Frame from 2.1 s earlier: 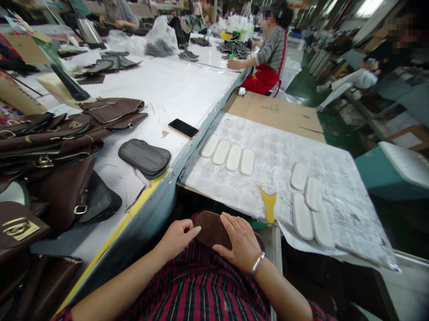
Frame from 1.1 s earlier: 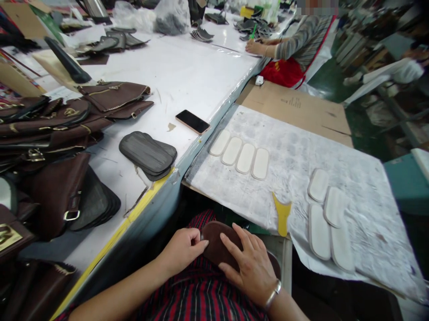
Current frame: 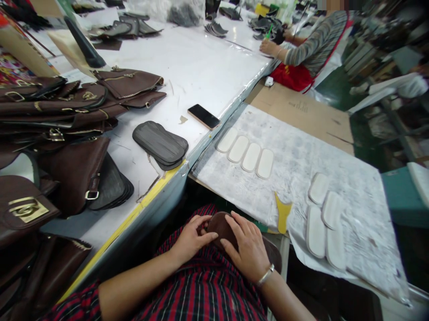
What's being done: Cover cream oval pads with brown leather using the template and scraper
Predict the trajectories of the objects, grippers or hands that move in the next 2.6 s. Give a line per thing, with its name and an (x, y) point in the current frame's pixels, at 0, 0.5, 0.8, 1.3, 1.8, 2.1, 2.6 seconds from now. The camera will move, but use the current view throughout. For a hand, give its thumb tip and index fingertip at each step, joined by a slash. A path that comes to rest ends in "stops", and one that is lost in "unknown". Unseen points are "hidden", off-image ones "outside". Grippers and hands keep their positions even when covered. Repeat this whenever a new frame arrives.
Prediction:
brown leather cover on hinged oval template: (225, 232) (226, 232) (224, 235) (249, 243) (247, 245) (257, 249) (257, 250)
left hand: (216, 235)/(215, 219) (215, 232)/(215, 218) (216, 232)/(217, 219) (217, 221)/(217, 211) (223, 225)/(223, 209) (246, 241)/(252, 223) (248, 271)/(262, 234)
right hand: (226, 238)/(227, 216) (215, 219)/(225, 218) (221, 213)/(224, 217) (218, 252)/(229, 223) (255, 278)/(267, 252) (272, 276)/(290, 266) (284, 281)/(283, 286)

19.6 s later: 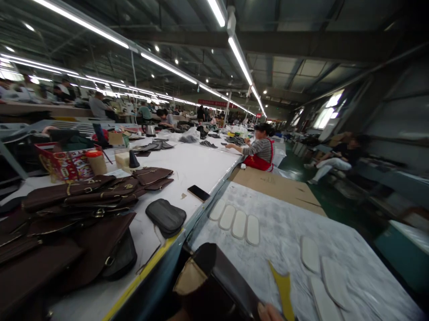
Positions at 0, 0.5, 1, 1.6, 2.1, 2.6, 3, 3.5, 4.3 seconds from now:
brown leather cover on hinged oval template: hidden (230, 309) (233, 310) (230, 304) (229, 307) (242, 320) (240, 314) outside outside

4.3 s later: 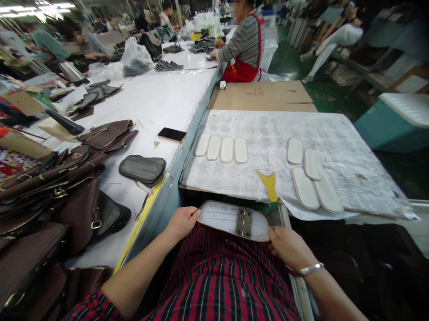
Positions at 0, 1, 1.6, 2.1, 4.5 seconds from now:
left hand: (201, 210)/(195, 220) (200, 207)/(196, 218) (210, 222)/(205, 212) (201, 209)/(199, 216) (199, 210)/(196, 213)

